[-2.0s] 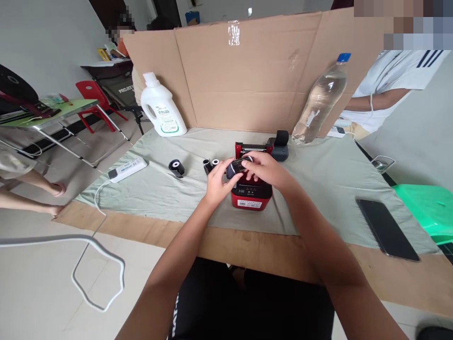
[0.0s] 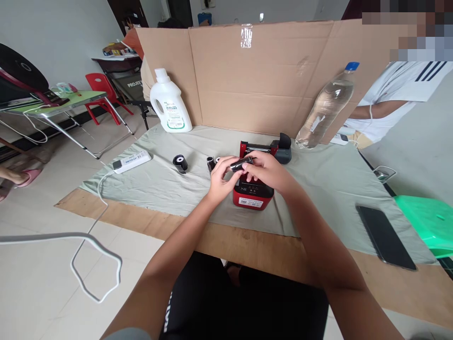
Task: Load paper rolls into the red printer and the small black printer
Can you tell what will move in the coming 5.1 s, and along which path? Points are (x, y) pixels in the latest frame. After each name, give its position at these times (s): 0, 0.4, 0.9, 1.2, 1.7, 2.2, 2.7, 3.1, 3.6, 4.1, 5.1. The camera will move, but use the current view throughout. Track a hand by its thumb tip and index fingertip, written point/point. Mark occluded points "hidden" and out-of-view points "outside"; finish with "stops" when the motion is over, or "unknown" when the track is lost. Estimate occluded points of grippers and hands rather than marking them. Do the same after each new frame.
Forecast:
black paper roll with white core: (240, 164) (230, 164) (179, 178) (182, 179) stops
wide black paper roll: (180, 163) (180, 163) (180, 163) (180, 163) (180, 163) (180, 163) (184, 167) (188, 172) (246, 161) (252, 170) (252, 175)
left hand: (242, 172)/(239, 161) (234, 167)/(230, 160) (186, 177)/(179, 175) (185, 181)/(181, 182) (187, 179)/(181, 184) (171, 165)/(166, 159) unknown
right hand: (242, 165)/(244, 165) (244, 165)/(240, 154) (192, 260)/(202, 260) (193, 258)/(202, 259) (193, 257)/(202, 258) (194, 257)/(204, 258) (192, 256)/(202, 259) (192, 251)/(204, 255) (273, 143)/(272, 152) (261, 173)/(253, 171) (260, 178)/(256, 179)

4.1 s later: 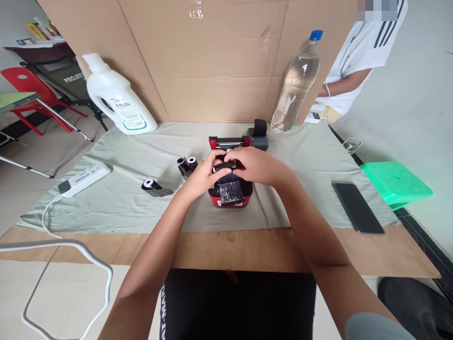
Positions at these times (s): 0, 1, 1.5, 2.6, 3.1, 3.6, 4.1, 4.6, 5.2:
red printer: (231, 184) (231, 184) (230, 179) (229, 180) (223, 135) stops
left hand: (231, 170)/(228, 154) (224, 190)/(227, 190) (223, 188)/(227, 188) (212, 175)/(211, 159) (211, 128)/(215, 124) (225, 157)/(220, 137) (246, 186)/(246, 173) stops
right hand: (235, 170)/(227, 168) (237, 173)/(234, 174) (244, 137)/(236, 136) (245, 180)/(237, 170) (227, 148)/(231, 135) (240, 151)/(237, 145) (251, 146)/(268, 135) (249, 147)/(269, 138) (250, 155)/(268, 146)

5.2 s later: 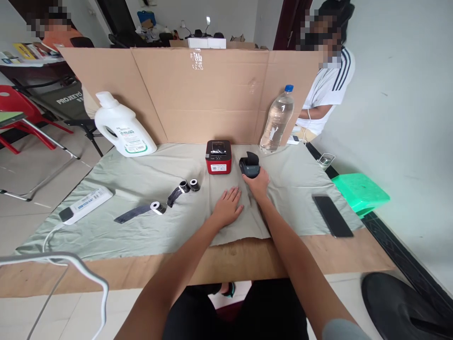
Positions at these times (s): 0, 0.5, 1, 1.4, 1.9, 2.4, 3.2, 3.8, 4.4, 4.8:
small black printer: (249, 167) (243, 190) (239, 195) (240, 193) (239, 194) (239, 194) (239, 191) (239, 192) (239, 195) (239, 197)
left hand: (242, 205)/(241, 192) (240, 233)/(248, 226) (224, 200)/(229, 190) (223, 201)/(230, 190) (224, 196)/(229, 188) (224, 199)/(229, 184) (227, 191)/(231, 180) (229, 204)/(229, 191) (229, 208)/(232, 183) (227, 208)/(234, 185)
right hand: (244, 174)/(258, 166) (236, 197)/(252, 185) (231, 204)/(252, 188) (231, 204)/(249, 188) (231, 204)/(249, 187) (230, 205)/(251, 186) (230, 205)/(245, 193) (235, 199)/(246, 184) (241, 175)/(240, 186) (244, 189)/(237, 185)

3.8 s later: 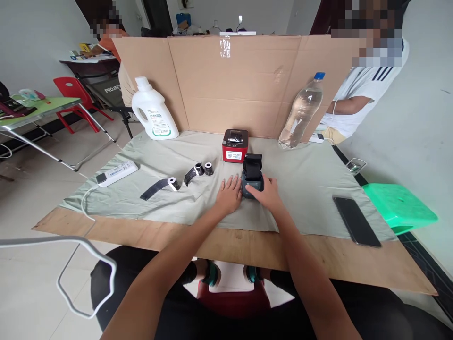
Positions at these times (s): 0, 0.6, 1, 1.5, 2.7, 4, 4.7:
small black paper roll: (253, 174) (252, 175) (252, 175) (237, 176) (233, 173) (222, 165) (214, 171)
left hand: (240, 192)/(242, 180) (240, 194)/(246, 170) (238, 194)/(247, 172) (234, 176)/(234, 172) (232, 174)/(228, 167) (243, 198)/(244, 190) (237, 195)/(242, 186)
right hand: (247, 187)/(260, 175) (257, 163)/(254, 174) (257, 180)/(251, 176) (242, 178)/(237, 176) (234, 169)/(232, 167) (220, 166)/(219, 160) (212, 172)/(208, 168)

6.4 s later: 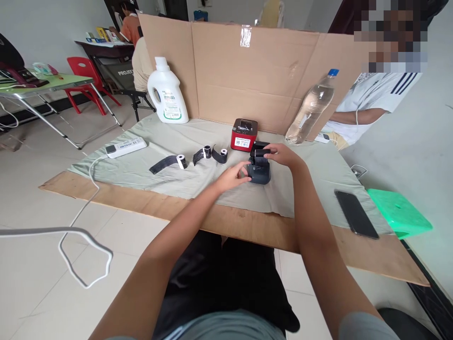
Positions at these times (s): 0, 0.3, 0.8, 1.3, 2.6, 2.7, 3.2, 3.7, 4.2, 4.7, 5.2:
small black printer: (259, 169) (261, 169) (261, 169) (261, 168) (261, 171) (262, 172) (261, 171) (258, 170) (267, 143) (270, 136) (270, 136)
left hand: (251, 180)/(252, 165) (255, 181)/(261, 172) (254, 181)/(261, 169) (254, 184)/(263, 178) (254, 177)/(261, 171) (253, 176)/(260, 171) (248, 174)/(251, 179) (252, 188)/(253, 194) (255, 193)/(255, 198) (238, 141)/(243, 138) (240, 133)/(245, 129)
right hand: (264, 157)/(262, 154) (262, 160)/(260, 158) (267, 156)/(264, 154) (263, 159)/(260, 156) (263, 161)/(259, 155) (262, 163)/(258, 158) (264, 168)/(260, 161) (248, 164)/(261, 158) (261, 141)/(277, 136) (265, 127)/(270, 121) (245, 142)/(257, 127)

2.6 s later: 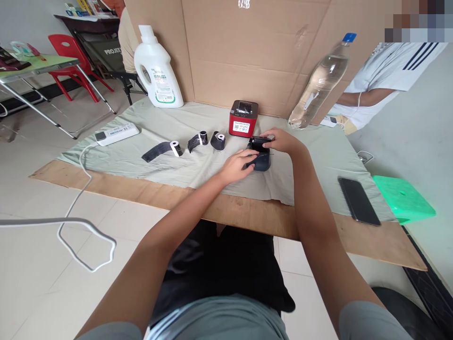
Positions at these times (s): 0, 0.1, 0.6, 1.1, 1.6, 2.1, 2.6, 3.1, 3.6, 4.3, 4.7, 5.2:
red printer: (243, 119) (243, 119) (243, 119) (243, 119) (243, 119) (243, 119) (247, 120) (253, 146) stops
small black printer: (260, 157) (260, 158) (260, 157) (257, 156) (267, 126) (271, 118) stops
left hand: (253, 164)/(260, 157) (252, 163)/(260, 158) (246, 161)/(250, 166) (250, 176)/(251, 181) (254, 181)/(254, 185) (235, 124)/(241, 121) (238, 116)/(244, 112) (240, 160)/(238, 136) (236, 161)/(235, 137) (232, 161)/(240, 147) (226, 161)/(238, 150) (244, 140)/(249, 136)
right hand: (263, 146)/(258, 140) (262, 149)/(258, 144) (263, 154)/(260, 147) (247, 150)/(261, 144) (261, 126)/(279, 120) (266, 109)/(272, 102) (244, 126)/(258, 110) (248, 162)/(268, 139) (245, 166)/(269, 141) (248, 162)/(266, 136) (262, 152)/(267, 128) (268, 120)/(262, 115)

